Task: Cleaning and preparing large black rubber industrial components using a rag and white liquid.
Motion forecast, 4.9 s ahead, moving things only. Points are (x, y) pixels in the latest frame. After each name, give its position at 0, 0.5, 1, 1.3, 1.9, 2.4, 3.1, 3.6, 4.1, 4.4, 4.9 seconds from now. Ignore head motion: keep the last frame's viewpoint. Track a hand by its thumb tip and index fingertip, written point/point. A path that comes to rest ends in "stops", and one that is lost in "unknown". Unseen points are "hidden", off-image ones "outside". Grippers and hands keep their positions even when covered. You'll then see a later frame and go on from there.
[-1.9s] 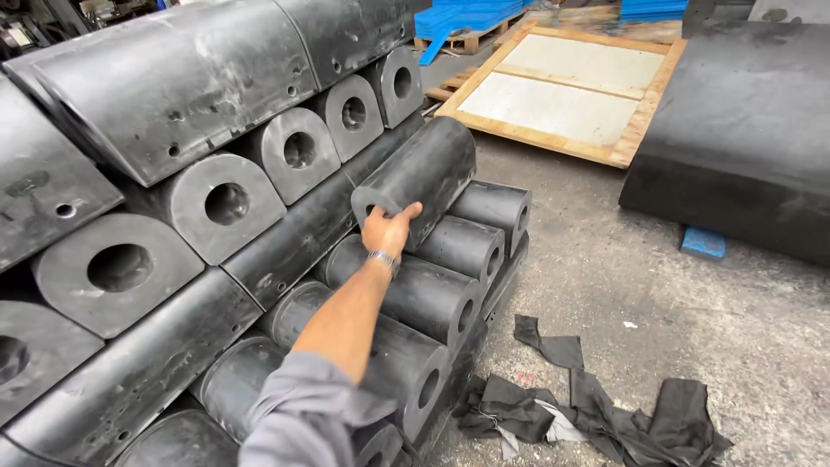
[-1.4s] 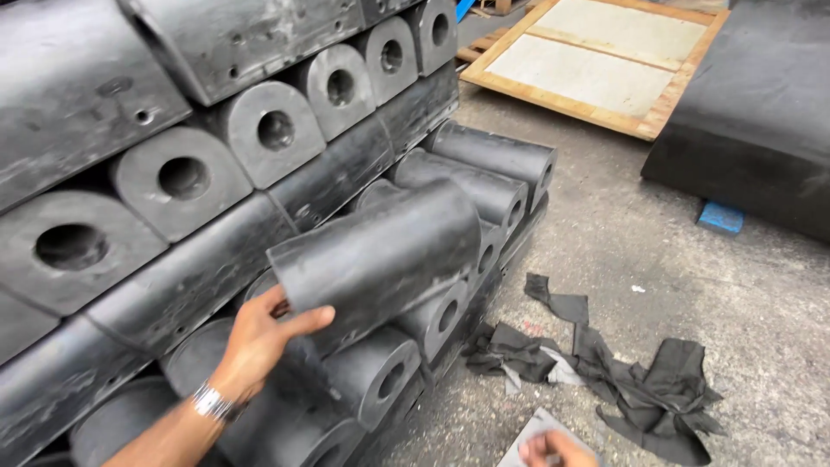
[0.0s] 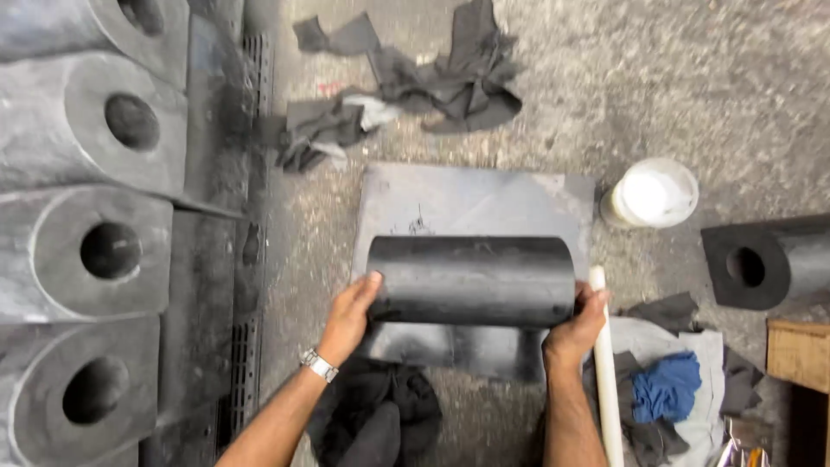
black rubber D-shaped fender: (471, 280) (459, 273) (459, 273) (459, 273) (459, 273) (451, 265) (458, 284) (480, 286) (463, 273) (435, 256) (460, 267)
large black wiping rag: (376, 409) (376, 409) (362, 391) (364, 383) (487, 302) (477, 277) (447, 276) (464, 285) (461, 275) (498, 247) (440, 260)
left hand: (373, 283)/(377, 281) (326, 279)/(321, 281) (346, 395)/(336, 392) (292, 381)/(288, 386) (436, 345)/(431, 298) (377, 277)/(353, 236) (379, 328)/(357, 290) (391, 310)/(384, 295) (322, 249)/(353, 242) (331, 248)/(360, 242) (342, 288)/(364, 282)
right hand: (611, 294)/(568, 285) (593, 258)/(594, 268) (511, 267)/(520, 281) (368, 413)/(370, 343) (535, 313)/(564, 306) (442, 217)/(464, 210) (375, 290)/(377, 247) (395, 272)/(413, 247) (388, 260)/(398, 230) (452, 256)/(452, 224) (391, 294)/(387, 262)

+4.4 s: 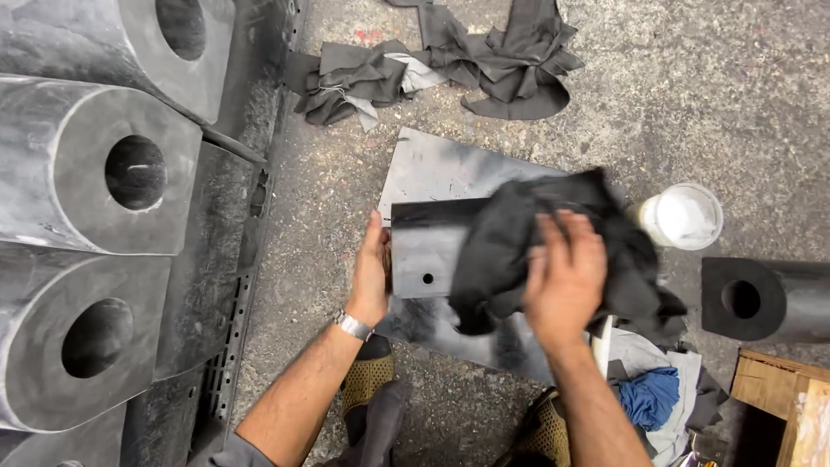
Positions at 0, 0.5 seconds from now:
black rubber D-shaped fender: (473, 249) (493, 264)
large black wiping rag: (558, 253) (495, 255)
left hand: (380, 220)/(401, 219) (376, 265)/(396, 263)
right hand: (525, 254)/(533, 221) (451, 282)/(457, 248)

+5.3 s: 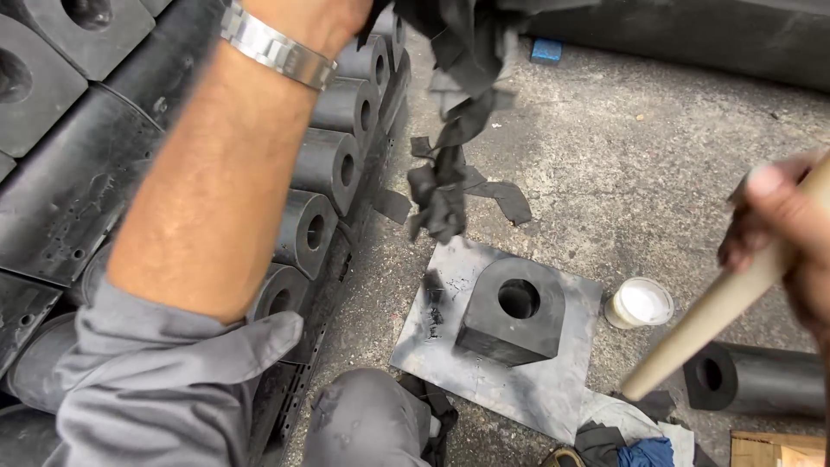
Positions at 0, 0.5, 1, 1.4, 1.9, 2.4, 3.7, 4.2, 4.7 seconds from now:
bunch of dark and light gray cloth scraps: hidden hidden (460, 193) (454, 205) (461, 192) (470, 254) (516, 276) (519, 273) (505, 273)
long pale stick: (726, 296) (704, 267) (671, 225) (629, 173) hidden hidden hidden hidden (599, 254)

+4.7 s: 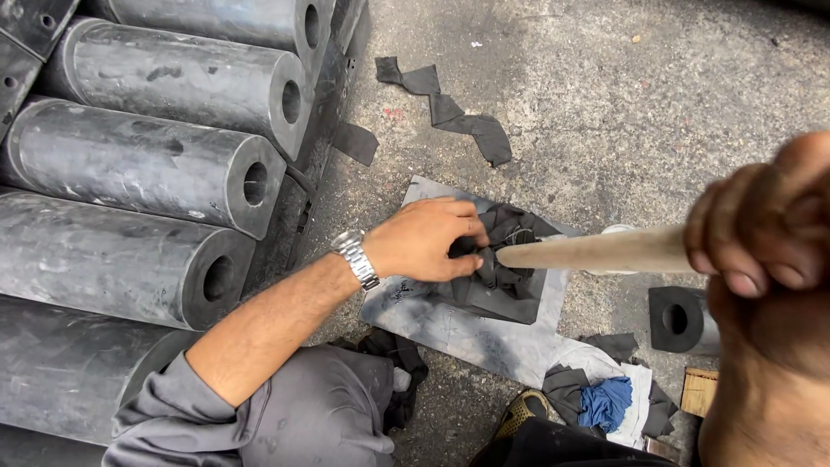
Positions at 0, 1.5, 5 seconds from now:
black rubber D-shaped fender: (495, 285) (495, 285) (544, 344)
bunch of dark and light gray cloth scraps: (503, 246) hidden (543, 177)
long pale stick: (635, 250) (657, 232) hidden
left hand: (477, 276)/(479, 255) (490, 259)/(485, 249) (578, 288)/(585, 275)
right hand: (829, 220)/(798, 283) outside/(821, 241) unknown

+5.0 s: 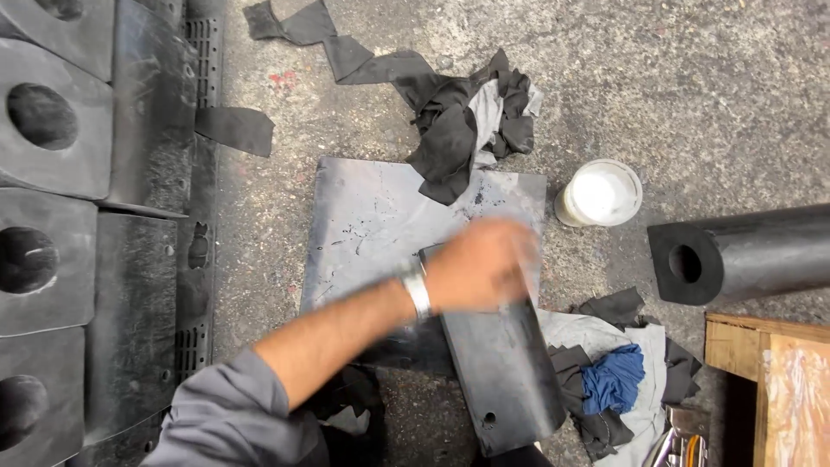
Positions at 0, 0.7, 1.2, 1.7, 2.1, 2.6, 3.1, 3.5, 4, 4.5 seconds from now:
black rubber D-shaped fender: (497, 357) (488, 343) (453, 384) (441, 384) (452, 381) (448, 386) (455, 386) (463, 388) (453, 365) (438, 280)
bunch of dark and light gray cloth scraps: (469, 123) (469, 123) (469, 123) (448, 169) (452, 114) (457, 159) (375, 154) (293, 143) (287, 161) (287, 161)
left hand: (523, 283)/(532, 263) (422, 268)/(397, 280) (425, 189)/(412, 175) (430, 271)/(443, 246) (447, 162)/(446, 147) (477, 240)/(484, 216) (400, 233)/(396, 214) (288, 202)/(293, 194) (368, 323)/(371, 320) (335, 270)/(353, 268)

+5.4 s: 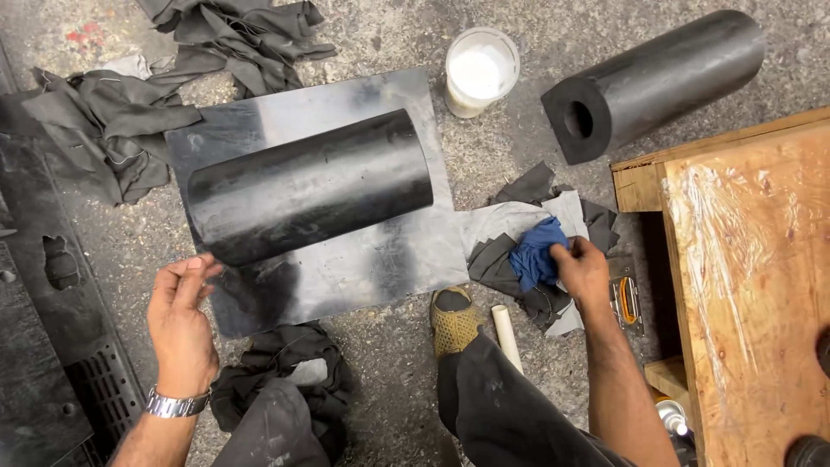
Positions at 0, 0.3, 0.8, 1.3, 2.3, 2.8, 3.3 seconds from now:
blue rag: (538, 252) (548, 258) (439, 304) (444, 266) (445, 287) (455, 289) (505, 84)
left hand: (195, 266)/(205, 264) (326, 296)/(327, 284) (442, 311)/(435, 284) (426, 303)/(422, 279) (413, 296)/(405, 287) (414, 288)/(412, 292) (351, 297)/(351, 299)
right hand: (554, 250)/(563, 249) (575, 274)/(578, 248) (471, 289)/(472, 266) (486, 275)/(467, 246) (480, 258)/(475, 230) (474, 284)/(450, 252) (501, 110)/(519, 68)

